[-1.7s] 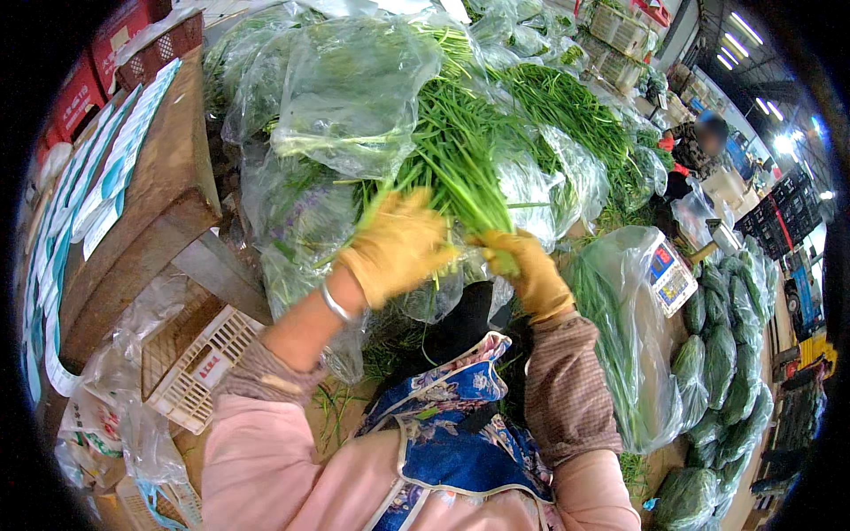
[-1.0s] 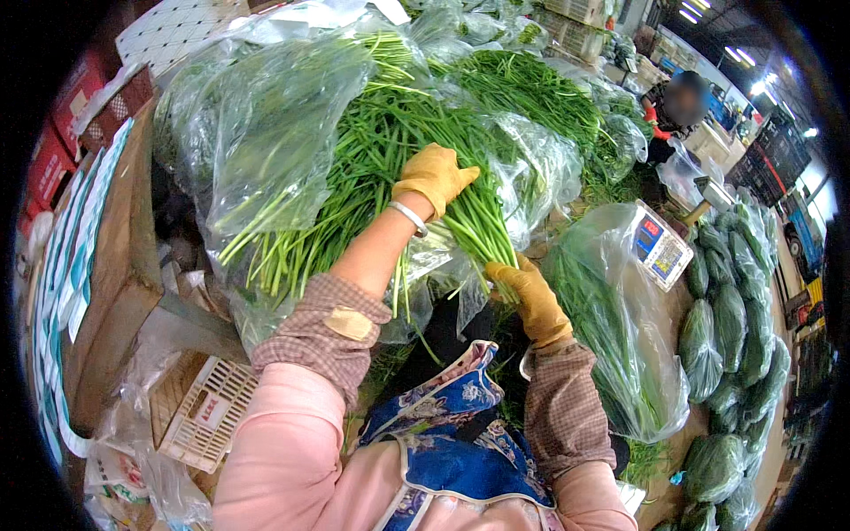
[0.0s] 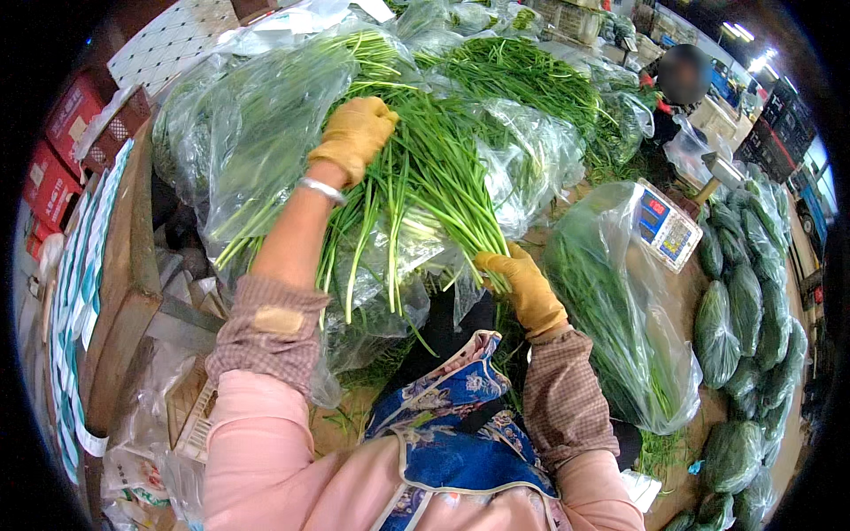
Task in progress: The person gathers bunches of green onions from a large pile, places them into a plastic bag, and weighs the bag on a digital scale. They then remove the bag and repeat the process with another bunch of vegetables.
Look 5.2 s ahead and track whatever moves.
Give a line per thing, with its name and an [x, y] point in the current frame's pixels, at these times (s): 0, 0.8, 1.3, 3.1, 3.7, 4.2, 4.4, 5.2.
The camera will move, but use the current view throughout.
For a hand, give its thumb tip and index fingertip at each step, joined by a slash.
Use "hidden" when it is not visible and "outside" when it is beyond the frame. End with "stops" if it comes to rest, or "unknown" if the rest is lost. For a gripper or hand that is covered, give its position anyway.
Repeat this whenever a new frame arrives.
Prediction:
large bunch of green onions: [458, 196] [446, 198] [468, 166] [409, 237] [409, 230] stops
left hand: [396, 117]/[383, 123] [385, 301]/[373, 266] [354, 202]/[353, 190] [410, 288]/[472, 283] [447, 307]/[471, 304] [423, 298]/[458, 287] [421, 297]/[453, 285] [418, 290]/[453, 277]
right hand: [485, 256]/[477, 247] [479, 250]/[461, 243] [505, 224]/[496, 217] [500, 208]/[498, 205] [483, 206]/[480, 200] [501, 291]/[500, 269] [458, 291]/[448, 268] [503, 340]/[506, 312]

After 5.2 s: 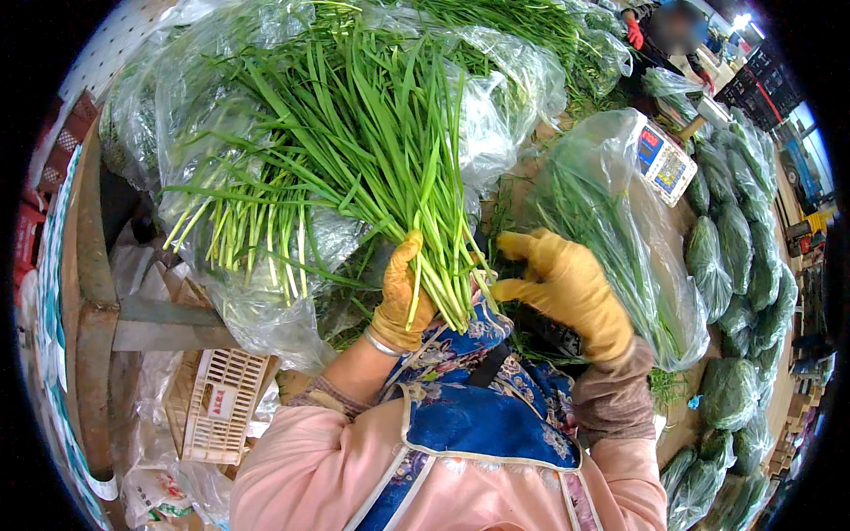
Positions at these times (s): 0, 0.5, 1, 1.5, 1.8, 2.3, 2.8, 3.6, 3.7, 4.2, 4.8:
left hand: [409, 236]/[447, 217] [413, 237]/[448, 217] [411, 239]/[452, 222] [410, 242]/[445, 227] [414, 237]/[448, 220] [416, 243]/[450, 224] [441, 258]/[449, 231] [402, 251]/[431, 240] [399, 243]/[433, 231] [386, 238]/[431, 230] [404, 237]/[450, 236]
right hand: [511, 284]/[511, 251] [470, 267]/[478, 224] [494, 236]/[512, 168] [466, 231]/[473, 224] [465, 198]/[466, 192] [539, 271]/[528, 249] [445, 256]/[457, 213] [434, 252]/[434, 239] [424, 250]/[426, 245] [564, 254]/[577, 252] [617, 270]/[614, 238]

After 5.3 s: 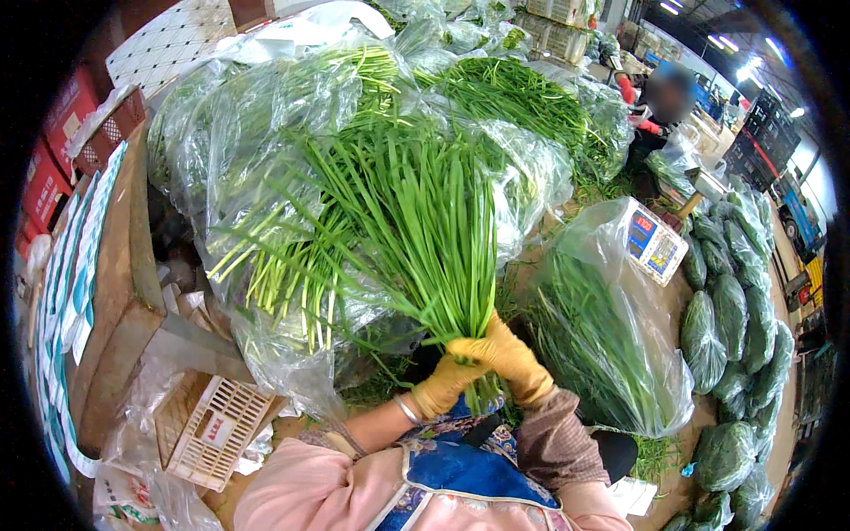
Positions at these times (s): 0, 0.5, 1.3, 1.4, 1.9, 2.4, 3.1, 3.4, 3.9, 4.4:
large bunch of green onions: [432, 246] [540, 247] [603, 316] [597, 316] [599, 322] [618, 343] [635, 342] [610, 334] [614, 358] [614, 358]
clear plastic bag: [608, 319] [608, 319] [600, 340] [603, 338] [605, 342] [609, 345] [628, 354] [629, 336] [618, 347] [618, 347]
small bunch of green onions: hidden hidden hidden hidden hidden hidden hidden hidden [346, 197] [338, 230]
left hand: [489, 363]/[488, 344] [555, 362]/[561, 337] [577, 236]/[587, 219] [590, 234]/[596, 217] [597, 233]/[592, 222] [573, 206]/[567, 185] [618, 203]/[615, 210] [646, 196]/[651, 193] [390, 260]/[371, 247] [309, 273]/[299, 275]
right hand: [454, 345]/[468, 290] [596, 313]/[611, 265] [615, 348]/[623, 331] [621, 363]/[627, 349] [619, 381]/[626, 365] [658, 432]/[693, 432] [716, 414]/[712, 412] [752, 390]/[748, 386] [727, 398]/[734, 387] [471, 339]/[466, 321]

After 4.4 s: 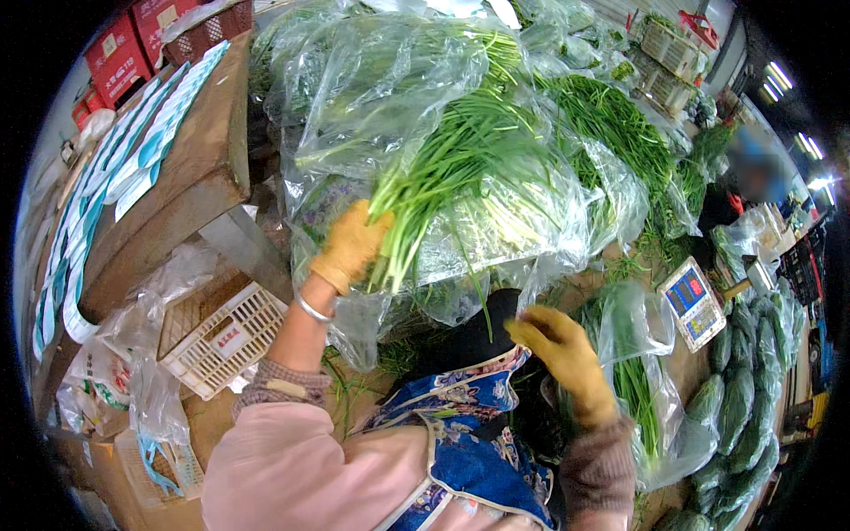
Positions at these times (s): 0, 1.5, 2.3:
clear plastic bag: [640, 385] [640, 385] [653, 405]
small bunch of green onions: [432, 186] [550, 235] [664, 345]
left hand: [391, 216]/[377, 216] [542, 374]/[548, 324] [629, 320]/[642, 296]
right hand: [525, 329]/[524, 312] [580, 329]/[598, 298] [685, 406]/[694, 386]

